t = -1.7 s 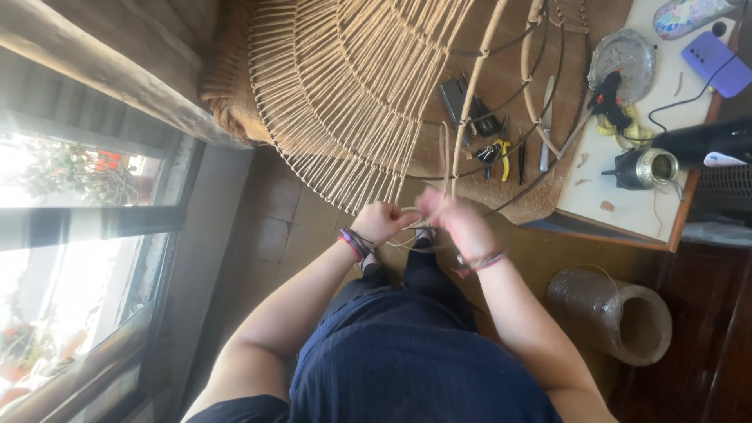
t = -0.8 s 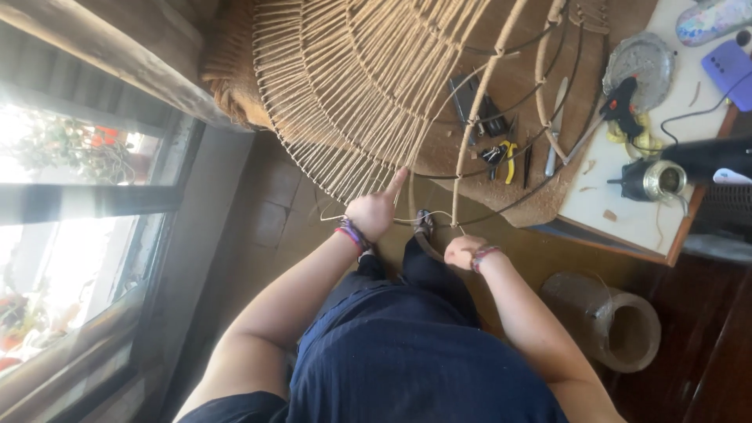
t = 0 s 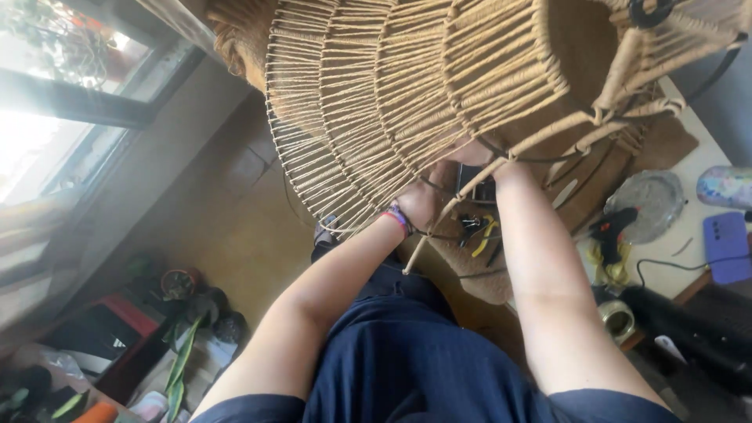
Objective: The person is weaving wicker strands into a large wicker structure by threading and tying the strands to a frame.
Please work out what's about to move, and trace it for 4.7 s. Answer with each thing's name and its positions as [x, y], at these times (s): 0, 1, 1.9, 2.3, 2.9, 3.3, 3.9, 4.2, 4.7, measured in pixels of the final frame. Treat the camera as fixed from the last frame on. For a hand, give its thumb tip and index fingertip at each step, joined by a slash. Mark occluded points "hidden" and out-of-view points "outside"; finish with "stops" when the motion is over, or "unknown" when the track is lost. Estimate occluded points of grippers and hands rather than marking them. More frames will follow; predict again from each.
long loose tan wicker strand: [353, 231] [459, 230] [403, 248] [380, 255] [397, 231] [416, 246] [431, 231] [419, 218] [422, 218]
left hand: [435, 202]/[436, 183] [496, 191]/[486, 189] [416, 209]/[413, 231] [405, 207]/[408, 220] [400, 205]/[405, 216] [398, 200]/[404, 217] [402, 209]/[409, 218] stops
right hand: [434, 155]/[431, 133] [473, 190]/[486, 178] [375, 279]/[380, 296] [384, 275]/[383, 287] [405, 256]/[413, 244] [380, 283]/[382, 281] [471, 230]/[452, 203] [444, 240]/[434, 219] [481, 222]/[472, 184]

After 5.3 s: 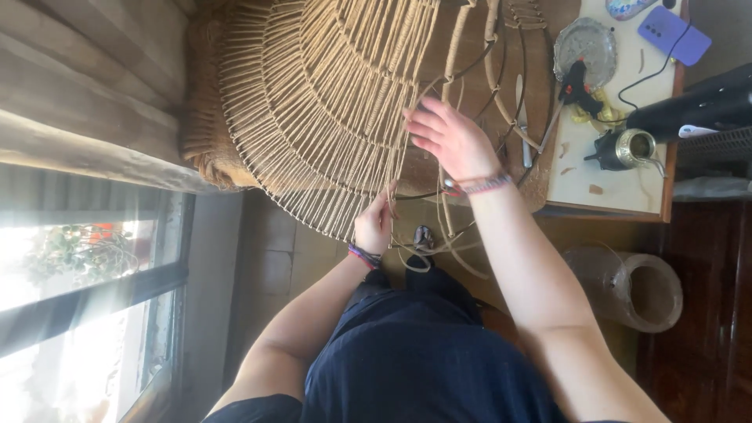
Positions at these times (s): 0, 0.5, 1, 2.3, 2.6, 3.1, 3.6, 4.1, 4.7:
long loose tan wicker strand: [405, 244] [431, 223] [412, 274] [441, 239] [418, 252] [417, 254] [408, 269] [410, 263] [423, 229]
left hand: [389, 203]/[396, 180] [391, 201]/[404, 172] [413, 201]/[404, 172] [392, 198]/[405, 208] [392, 205]/[406, 229] [399, 210]/[409, 233] [402, 214]/[402, 236] [405, 225]/[396, 242] [407, 228]/[391, 231]
right hand: [445, 108]/[425, 102] [434, 255]/[429, 247] [418, 158]/[415, 148] [472, 201]/[456, 204] [430, 262]/[439, 270] [428, 257]/[434, 263] [425, 246]/[423, 251] [421, 230]/[411, 233] [447, 178]/[431, 179]

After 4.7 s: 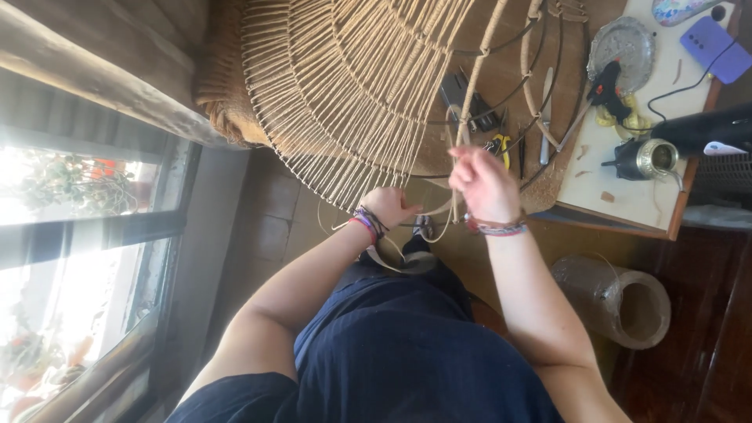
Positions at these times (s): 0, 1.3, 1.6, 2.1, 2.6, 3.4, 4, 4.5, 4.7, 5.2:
long loose tan wicker strand: [437, 209] [431, 222] [432, 217] [433, 213] [463, 259] [430, 275] [419, 248] [431, 248] [430, 259] [439, 223]
left hand: [420, 207]/[402, 209] [404, 192]/[407, 192] [400, 189]/[407, 189] [423, 204]/[424, 199] [408, 211]/[418, 217] [416, 225]/[422, 249] [423, 231]/[421, 250] [406, 229]/[412, 239] [407, 227]/[418, 234] [413, 234]/[418, 249]
right hand: [473, 157]/[456, 156] [458, 213]/[449, 212] [408, 184]/[406, 187] [429, 163]/[426, 167] [506, 235]/[492, 237] [441, 263]/[444, 269] [434, 244]/[425, 240] [412, 190]/[414, 203] [420, 233]/[420, 238] [460, 159]/[453, 159]

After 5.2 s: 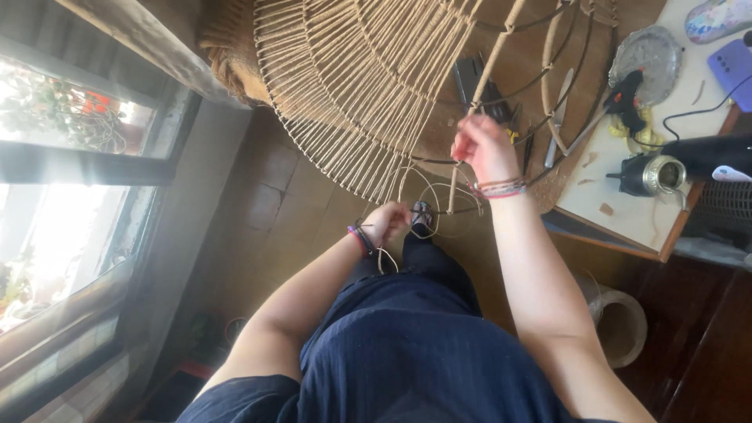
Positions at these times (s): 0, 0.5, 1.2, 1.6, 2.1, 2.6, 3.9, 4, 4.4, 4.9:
long loose tan wicker strand: [432, 194] [438, 206] [410, 239] [439, 214] [407, 231] [416, 221] [406, 254] [414, 258] [408, 272] [404, 257]
left hand: [404, 204]/[406, 220] [403, 223]/[395, 224] [408, 212]/[407, 222] [409, 218]/[396, 223] [398, 208]/[395, 209] [390, 192]/[393, 193] [395, 218]/[403, 233] [397, 221]/[399, 246] [400, 241]/[397, 257] [407, 247]/[395, 256]
right hand: [466, 124]/[459, 124] [471, 138]/[458, 150] [432, 219]/[434, 230] [511, 123]/[487, 121] [445, 225]/[432, 216] [426, 174]/[431, 180] [425, 266]/[426, 277] [427, 268]/[432, 270] [421, 277]/[424, 280] [419, 255]/[413, 252]

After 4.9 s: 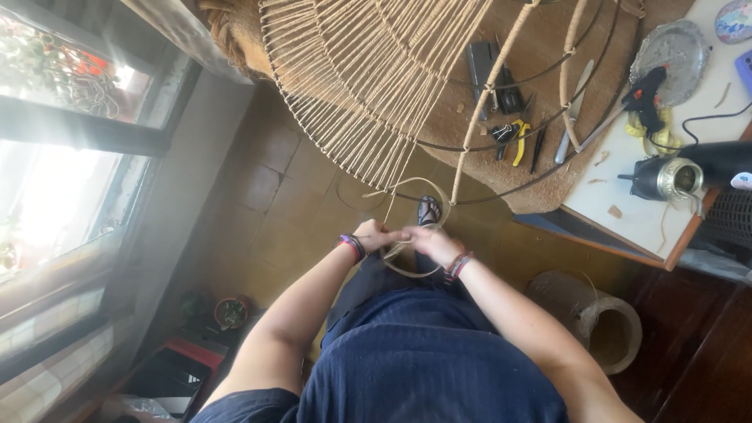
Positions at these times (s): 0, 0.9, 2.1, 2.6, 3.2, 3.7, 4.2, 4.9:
long loose tan wicker strand: [399, 243] [402, 253] [399, 212] [425, 178] [431, 134] [435, 129] [436, 202] [427, 182]
left hand: [403, 233]/[390, 242] [399, 239]/[385, 241] [388, 215]/[389, 215] [427, 167]/[413, 173] [427, 148]/[430, 136] [440, 127]/[432, 132] [406, 186]/[402, 190] [410, 191]/[410, 198]
right hand: [415, 241]/[409, 238] [421, 222]/[403, 212] [432, 243]/[421, 241] [429, 177]/[432, 181] [450, 116]/[439, 120] [448, 141]/[443, 139] [468, 146]/[448, 154] [432, 221]/[428, 223]

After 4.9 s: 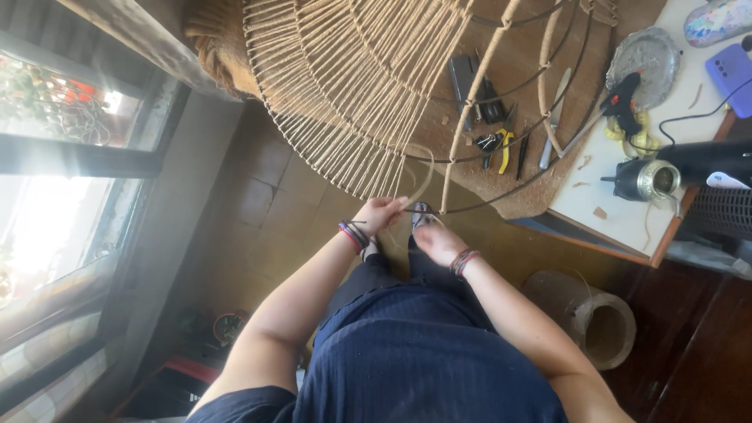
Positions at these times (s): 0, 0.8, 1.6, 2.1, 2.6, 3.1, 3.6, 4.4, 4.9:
long loose tan wicker strand: [416, 196] [414, 222] [419, 226] [420, 229] [342, 234] [411, 159] [438, 118] [447, 208] [425, 204]
left hand: [400, 206]/[400, 213] [407, 215]/[399, 218] [407, 221]/[396, 212] [399, 219]/[390, 185] [416, 190]/[404, 166] [422, 182]/[418, 154] [431, 110]/[428, 112] [423, 191]/[414, 192] [429, 210]/[413, 189]
right hand: [423, 234]/[419, 236] [428, 219]/[415, 213] [439, 195]/[423, 190] [449, 192]/[429, 181] [478, 138]/[471, 134] [410, 126]/[413, 132] [444, 93]/[438, 101] [492, 124]/[459, 132] [461, 179]/[443, 169]

